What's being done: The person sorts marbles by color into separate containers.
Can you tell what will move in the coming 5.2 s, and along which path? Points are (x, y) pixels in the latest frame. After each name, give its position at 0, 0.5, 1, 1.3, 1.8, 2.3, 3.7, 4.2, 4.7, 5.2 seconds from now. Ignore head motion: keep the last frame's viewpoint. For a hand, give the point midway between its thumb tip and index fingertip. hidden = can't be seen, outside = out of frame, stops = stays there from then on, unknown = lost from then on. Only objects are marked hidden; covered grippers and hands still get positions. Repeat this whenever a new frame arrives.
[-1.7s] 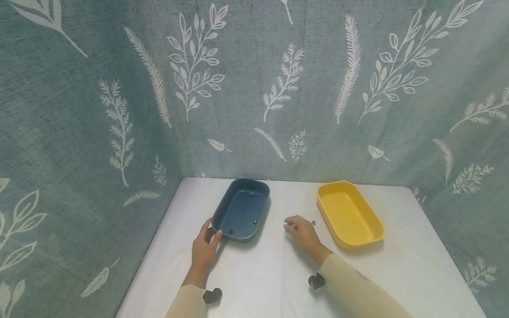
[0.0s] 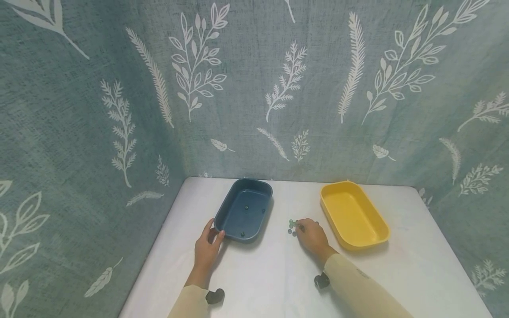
green glass marble: (297, 227) (298, 226) (298, 226) (298, 225) (297, 224) (292, 224) (277, 219) (270, 221) (265, 222) (260, 225)
right hand: (290, 225) (290, 225) (291, 223) (291, 224) (290, 223) (285, 223) (270, 219) (264, 219) (258, 220) (254, 223)

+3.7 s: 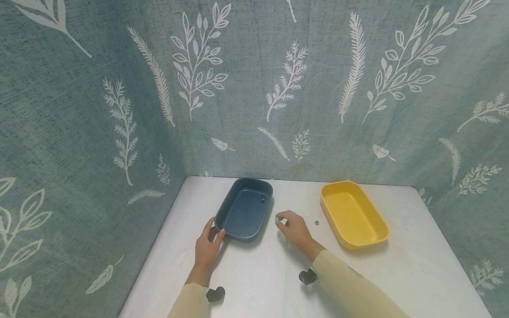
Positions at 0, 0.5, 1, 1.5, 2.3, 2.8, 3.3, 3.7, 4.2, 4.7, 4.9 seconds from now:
green glass marble: (278, 218) (270, 219) (264, 220) (259, 222) (256, 225) (255, 229) (254, 230) (255, 230) (254, 230) (253, 230) (252, 213)
right hand: (270, 218) (264, 218) (259, 219) (254, 222) (249, 226) (247, 228) stops

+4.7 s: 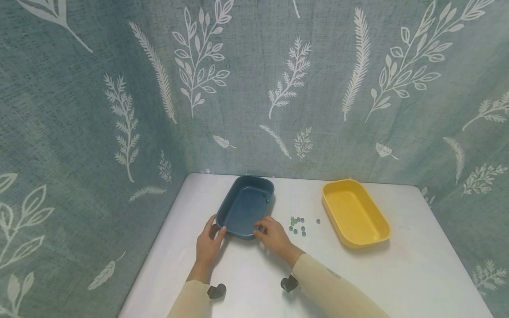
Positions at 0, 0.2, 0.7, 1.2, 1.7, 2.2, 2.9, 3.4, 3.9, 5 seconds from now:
green glass marble: (255, 229) (254, 211) (254, 211) (254, 211) (254, 211) (254, 211) (254, 211) (254, 211) hidden hidden
right hand: (247, 228) (247, 227) (249, 228) (268, 224) (284, 222) (290, 221) stops

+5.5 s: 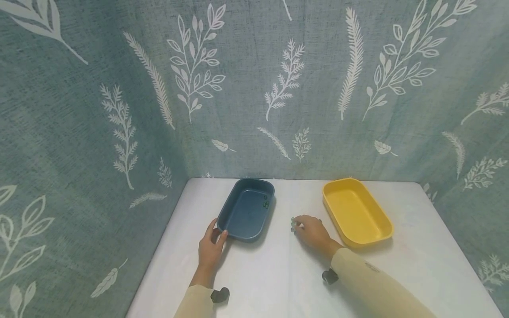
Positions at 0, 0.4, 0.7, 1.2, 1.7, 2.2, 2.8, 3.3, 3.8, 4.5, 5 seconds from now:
green glass marble: (293, 221) (287, 220) (281, 220) (275, 221) (268, 226) (263, 228) (257, 230) (253, 229) (251, 231) (252, 231) (242, 207)
right hand: (287, 223) (279, 221) (274, 219) (268, 221) (262, 226) (257, 227) (252, 228) (249, 228) stops

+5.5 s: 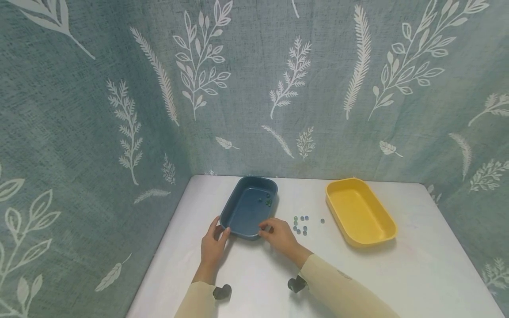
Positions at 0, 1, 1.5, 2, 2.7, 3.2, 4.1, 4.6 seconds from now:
green glass marble: (295, 223) (295, 223) (295, 223) (294, 222) (295, 221) (295, 220) (289, 220) (282, 219)
right hand: (253, 228) (287, 219) (288, 219) (288, 221) (288, 221) (289, 219) (282, 218) (275, 218)

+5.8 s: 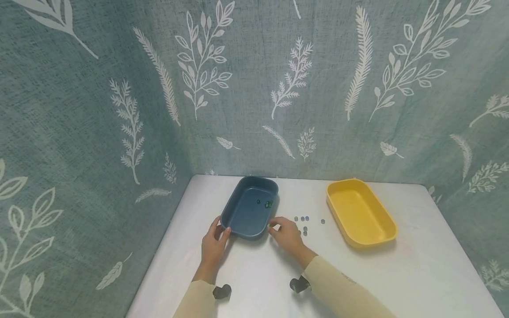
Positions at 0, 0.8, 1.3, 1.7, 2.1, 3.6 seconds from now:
green glass marble: (269, 225) (264, 225) (262, 225) (262, 226) (262, 226) (256, 204)

